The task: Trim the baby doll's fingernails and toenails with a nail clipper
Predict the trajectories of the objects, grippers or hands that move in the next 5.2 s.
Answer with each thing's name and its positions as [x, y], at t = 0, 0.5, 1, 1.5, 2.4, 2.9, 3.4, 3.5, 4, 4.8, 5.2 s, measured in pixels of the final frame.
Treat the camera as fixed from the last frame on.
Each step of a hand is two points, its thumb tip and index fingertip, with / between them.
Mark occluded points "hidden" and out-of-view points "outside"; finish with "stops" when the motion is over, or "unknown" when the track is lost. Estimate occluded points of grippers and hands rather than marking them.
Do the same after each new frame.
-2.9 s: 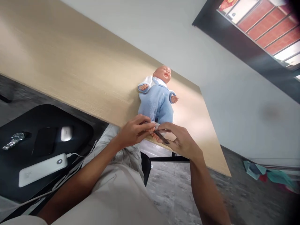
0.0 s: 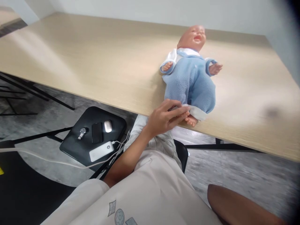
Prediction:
metal nail clipper: hidden hidden [222, 136] [200, 124] [194, 127] [190, 128] [187, 128] [188, 129] stops

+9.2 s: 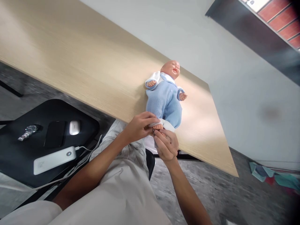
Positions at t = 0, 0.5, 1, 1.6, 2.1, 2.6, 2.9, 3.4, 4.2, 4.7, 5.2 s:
metal nail clipper: [155, 140] [156, 139] [154, 139] [160, 146] [174, 145] [189, 136] [192, 138] [189, 137] [187, 140] [184, 142] [180, 146]
baby doll in blue overalls: [165, 96] [165, 97] [165, 97] [167, 97] [168, 97] [170, 97] [171, 96] [173, 97] [174, 97] stops
left hand: [156, 125]/[160, 123] [156, 125]/[161, 123] [156, 125]/[161, 123] [159, 129]/[164, 123] [163, 134]/[161, 129] [166, 132]/[164, 128] [165, 130]/[167, 127] [169, 127]/[185, 124] [173, 135]/[185, 121] [169, 132]/[172, 132] [169, 132]/[174, 132]
right hand: [156, 137]/[154, 136] [154, 141]/[155, 136] [154, 139]/[155, 135] [158, 142]/[163, 142] [172, 140]/[179, 141] [187, 137]/[194, 131] [190, 139]/[194, 132] [190, 146]/[186, 129] [186, 144]/[192, 137] [175, 145]/[186, 135] [174, 143]/[176, 145]

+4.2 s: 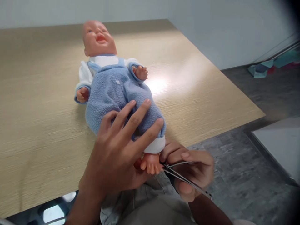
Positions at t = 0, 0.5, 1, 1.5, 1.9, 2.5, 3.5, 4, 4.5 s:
metal nail clipper: [184, 177] [181, 195] [179, 193] [173, 197] [172, 199] [179, 185] [172, 189] [154, 192] hidden
baby doll in blue overalls: [120, 95] [122, 94] [121, 95] [119, 95] [119, 95] [117, 94] [115, 95] stops
left hand: [160, 158]/[163, 123] [151, 161]/[153, 161] [151, 162]/[157, 162] [151, 162]/[157, 163] [151, 164]/[157, 163] [152, 165]/[156, 162] [152, 164]/[156, 163] [149, 165]/[153, 163] [152, 164]/[156, 162]
right hand: [187, 191]/[189, 159] [168, 211]/[176, 178] [166, 200]/[173, 191] [156, 193]/[169, 194] [160, 190]/[168, 195] [171, 202]/[173, 158] [159, 187]/[153, 161] [149, 180]/[135, 164] unknown

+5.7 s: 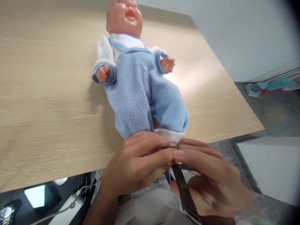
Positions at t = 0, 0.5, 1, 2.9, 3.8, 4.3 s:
metal nail clipper: hidden [181, 185] [188, 199] hidden [209, 161] [196, 155]
baby doll in blue overalls: [142, 81] [141, 81] [141, 82] [138, 81] [137, 80] [135, 79]
left hand: [172, 157]/[175, 160] [171, 158]/[174, 159] [162, 155]/[183, 142] [163, 155]/[183, 151] [162, 154]/[179, 146] [161, 155]/[178, 146]

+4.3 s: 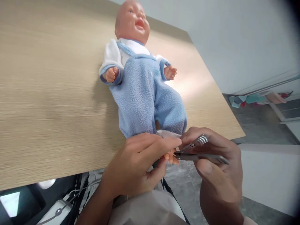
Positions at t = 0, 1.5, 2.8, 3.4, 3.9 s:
metal nail clipper: [199, 154] hidden [185, 135] [214, 35] [195, 51]
baby doll in blue overalls: [144, 83] [143, 84] [143, 85] [150, 90] [154, 85]
left hand: [164, 154]/[182, 146] [164, 153]/[176, 130] [161, 156]/[172, 123] [176, 139]/[186, 146] [178, 61]/[181, 59]

